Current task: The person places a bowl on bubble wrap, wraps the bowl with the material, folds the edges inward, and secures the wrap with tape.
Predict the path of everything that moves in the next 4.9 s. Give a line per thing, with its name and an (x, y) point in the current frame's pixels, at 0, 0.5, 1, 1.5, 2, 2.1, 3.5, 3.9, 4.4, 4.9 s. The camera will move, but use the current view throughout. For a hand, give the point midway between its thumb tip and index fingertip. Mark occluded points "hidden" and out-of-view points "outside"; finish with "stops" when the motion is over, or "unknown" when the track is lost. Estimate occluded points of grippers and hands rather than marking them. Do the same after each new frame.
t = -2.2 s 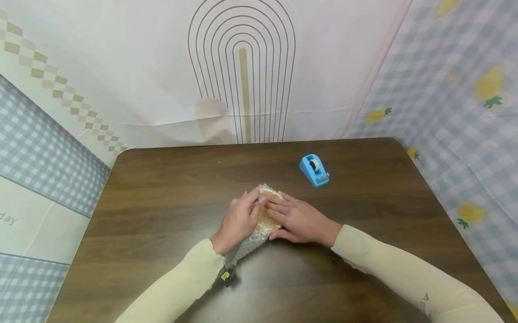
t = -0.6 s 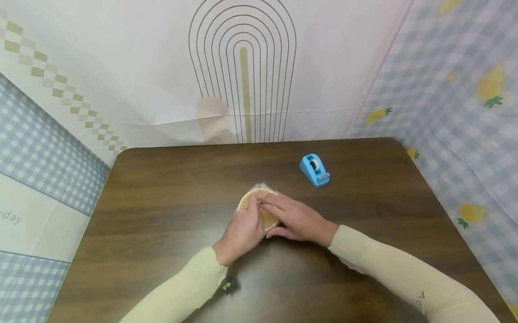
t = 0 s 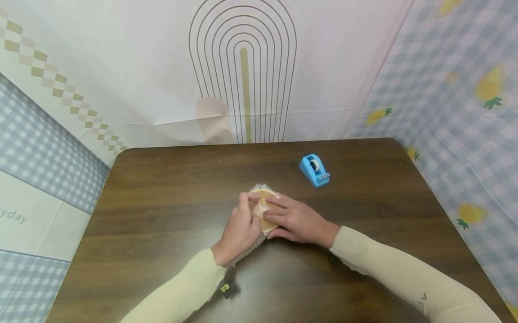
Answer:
clear bubble wrap sheet: (261, 217) (258, 222) (258, 221) (259, 220) (247, 229) (247, 229) (255, 215) (258, 209) stops
left hand: (258, 207) (258, 216) (260, 219) (266, 217) (236, 209) (226, 216) (246, 216) (257, 198) (256, 192) (260, 188)

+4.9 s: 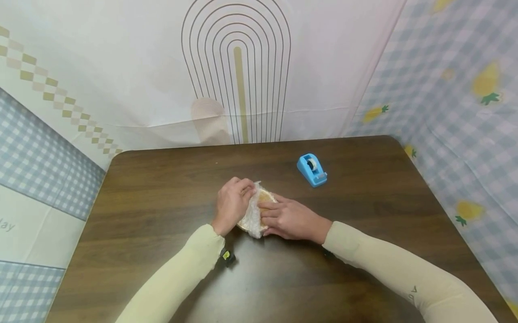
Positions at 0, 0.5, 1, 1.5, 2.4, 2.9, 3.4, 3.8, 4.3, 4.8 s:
strip of clear tape: hidden hidden hidden hidden hidden hidden hidden (325, 182) (320, 186) (257, 183)
right hand: (264, 228) (263, 228) (253, 236) (255, 230) (311, 166) (320, 172) unknown

